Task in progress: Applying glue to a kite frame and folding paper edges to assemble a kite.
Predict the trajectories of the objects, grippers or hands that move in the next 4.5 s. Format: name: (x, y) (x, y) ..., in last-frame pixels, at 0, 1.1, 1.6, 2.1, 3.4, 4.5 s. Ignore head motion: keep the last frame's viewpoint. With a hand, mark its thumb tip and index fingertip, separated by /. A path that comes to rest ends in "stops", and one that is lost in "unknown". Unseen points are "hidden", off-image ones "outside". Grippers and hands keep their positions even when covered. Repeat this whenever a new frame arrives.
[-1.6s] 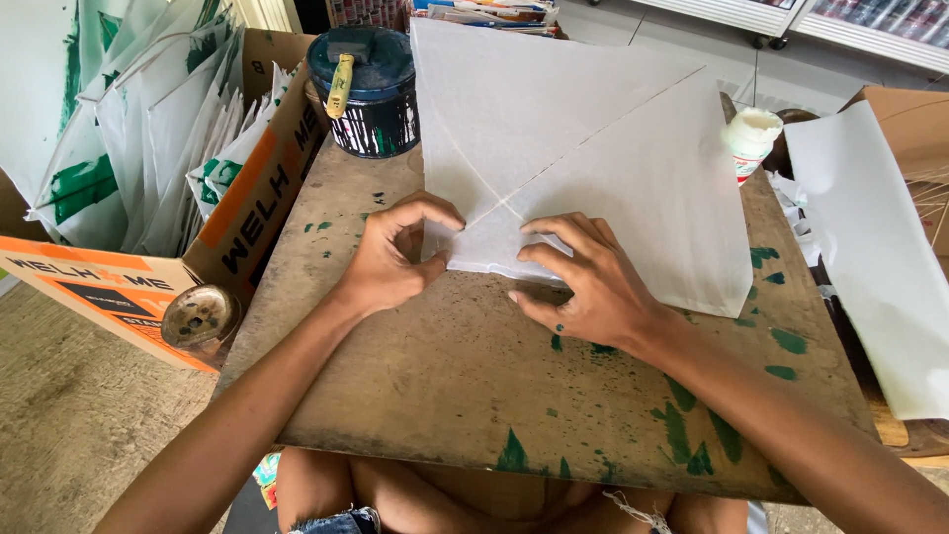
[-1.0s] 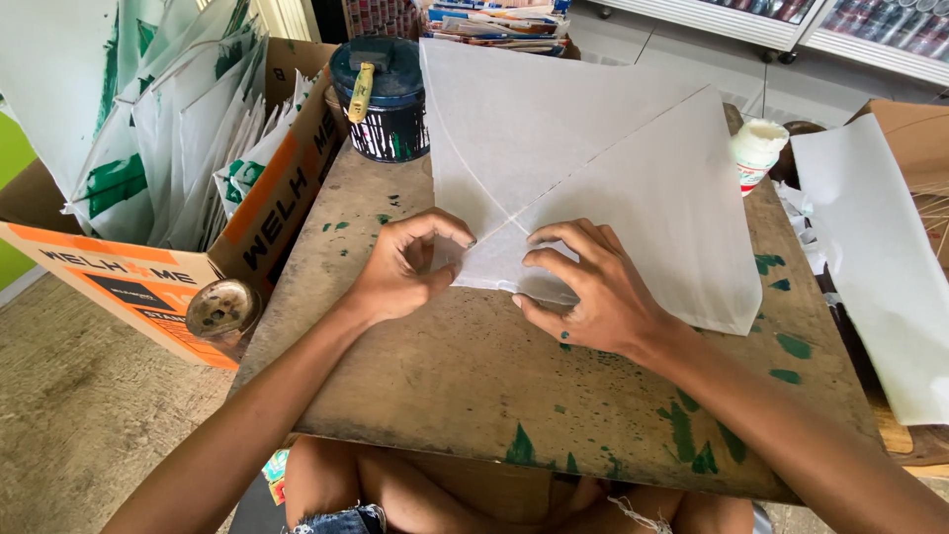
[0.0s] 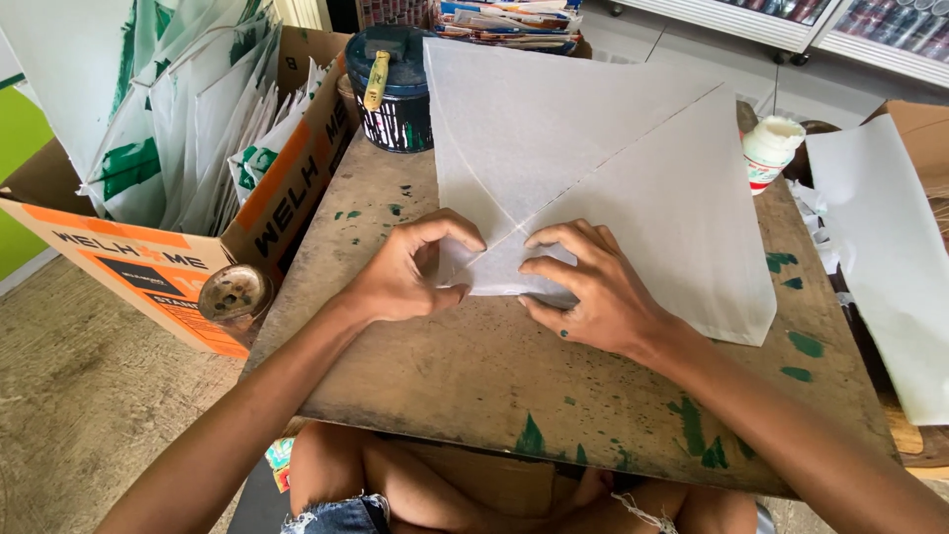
left hand: (461, 291)/(482, 254) (446, 286)/(470, 285) (442, 286)/(466, 284) (449, 280)/(470, 279) (433, 298)/(460, 289) (448, 323)/(468, 313)
right hand: (530, 296)/(524, 275) (512, 301)/(497, 280) (501, 295)/(496, 281) (502, 285)/(490, 275) (497, 302)/(481, 293) (503, 319)/(485, 306)

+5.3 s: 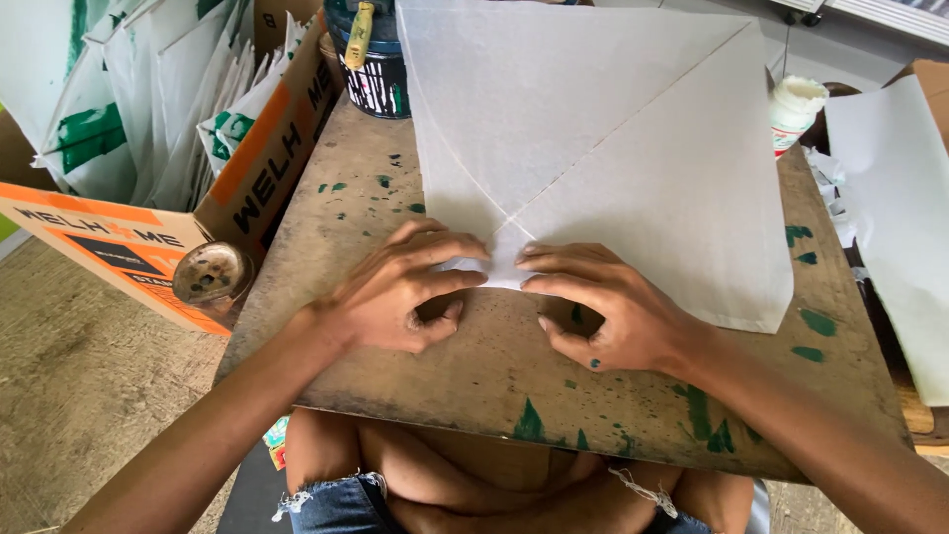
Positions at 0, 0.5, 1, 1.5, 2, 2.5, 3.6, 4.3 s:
left hand: (459, 306)/(482, 290) (460, 314)/(491, 294) (453, 313)/(480, 298) (443, 333)/(486, 311) (432, 330)/(463, 315) (407, 310)/(448, 298) (415, 314)/(453, 279) (414, 321)/(465, 287)
right hand: (545, 320)/(518, 290) (553, 320)/(515, 299) (557, 323)/(498, 311) (560, 325)/(496, 311) (558, 324)/(499, 306) stops

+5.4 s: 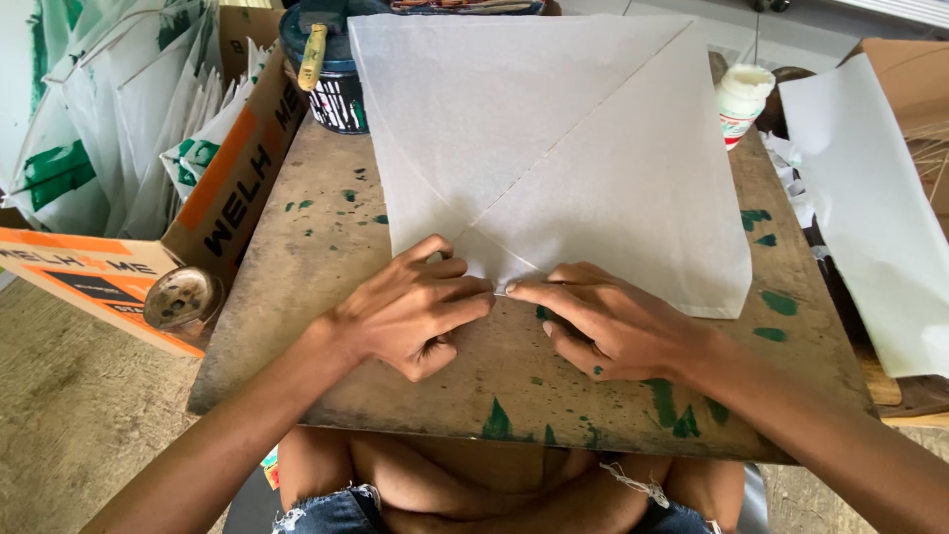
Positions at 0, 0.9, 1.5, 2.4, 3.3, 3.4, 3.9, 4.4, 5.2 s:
left hand: (443, 335)/(483, 315) (483, 338)/(511, 313) (513, 334)/(515, 324) (542, 341)/(573, 322) (555, 337)/(588, 321) (557, 338)/(592, 320) (571, 338)/(594, 322) (573, 338)/(593, 326) (592, 333)/(601, 327)
right hand: (552, 321)/(508, 287) (610, 324)/(571, 282) (639, 322)/(602, 279) (650, 325)/(616, 289) (662, 322)/(626, 295) (665, 323)/(635, 293) (683, 320)/(656, 288) (695, 326)/(656, 292) (728, 316)/(690, 276)

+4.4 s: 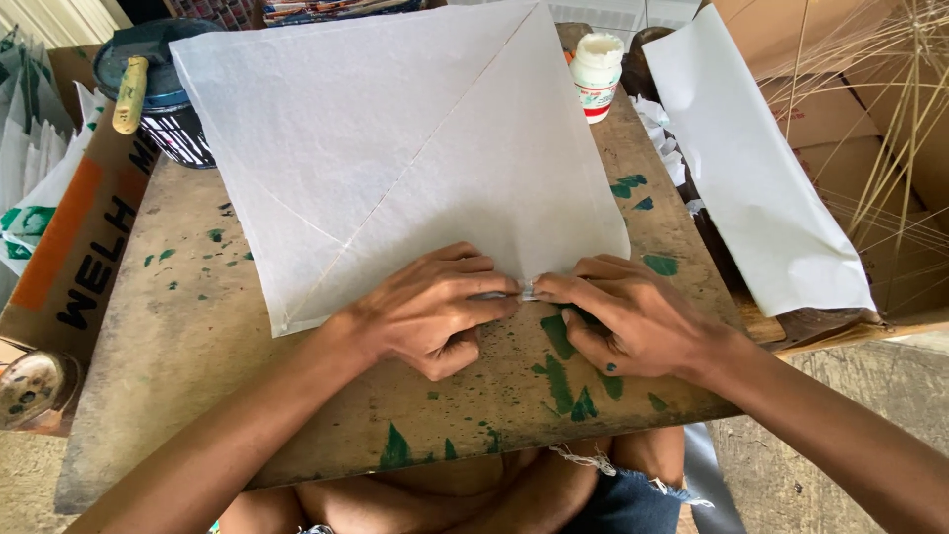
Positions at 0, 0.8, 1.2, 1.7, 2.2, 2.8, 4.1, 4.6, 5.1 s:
white paper kite with bamboo frame: (409, 160) (411, 160) (408, 159) (410, 162) (405, 167) (390, 173) outside outside (389, 218)
left hand: (465, 341)/(488, 324) (486, 332)/(497, 322) (495, 336)/(522, 321) (490, 324)/(525, 308) (348, 266)/(354, 272) (321, 304)/(317, 317) unknown
right hand: (577, 306)/(533, 281) (607, 290)/(564, 257) (617, 292)/(564, 259) (612, 296)/(564, 268) (528, 270)/(508, 247) (394, 300)/(373, 301) outside unknown

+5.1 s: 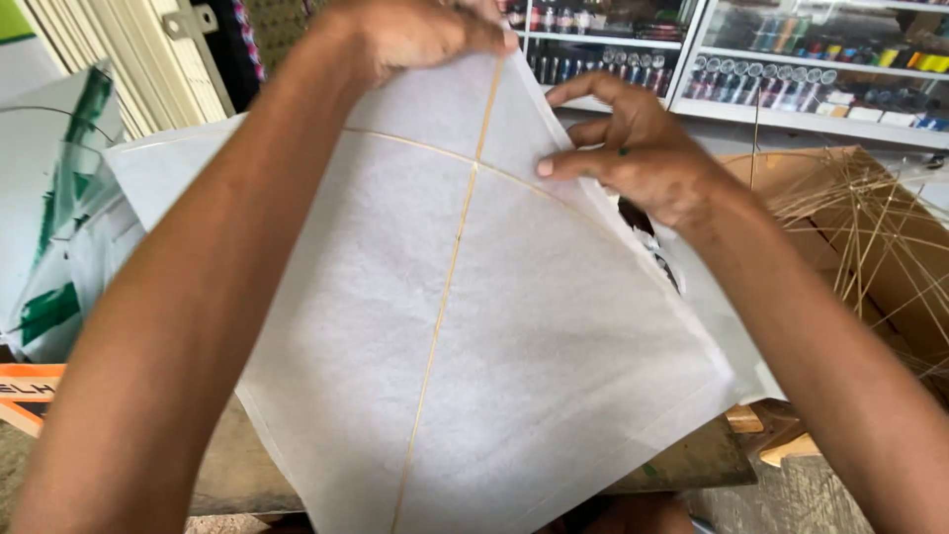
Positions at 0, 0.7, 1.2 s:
white paper kite with bamboo frame: (445, 304) (473, 326) (478, 336)
right hand: (539, 171)/(546, 111) (525, 229)/(539, 196) (542, 227)/(560, 199)

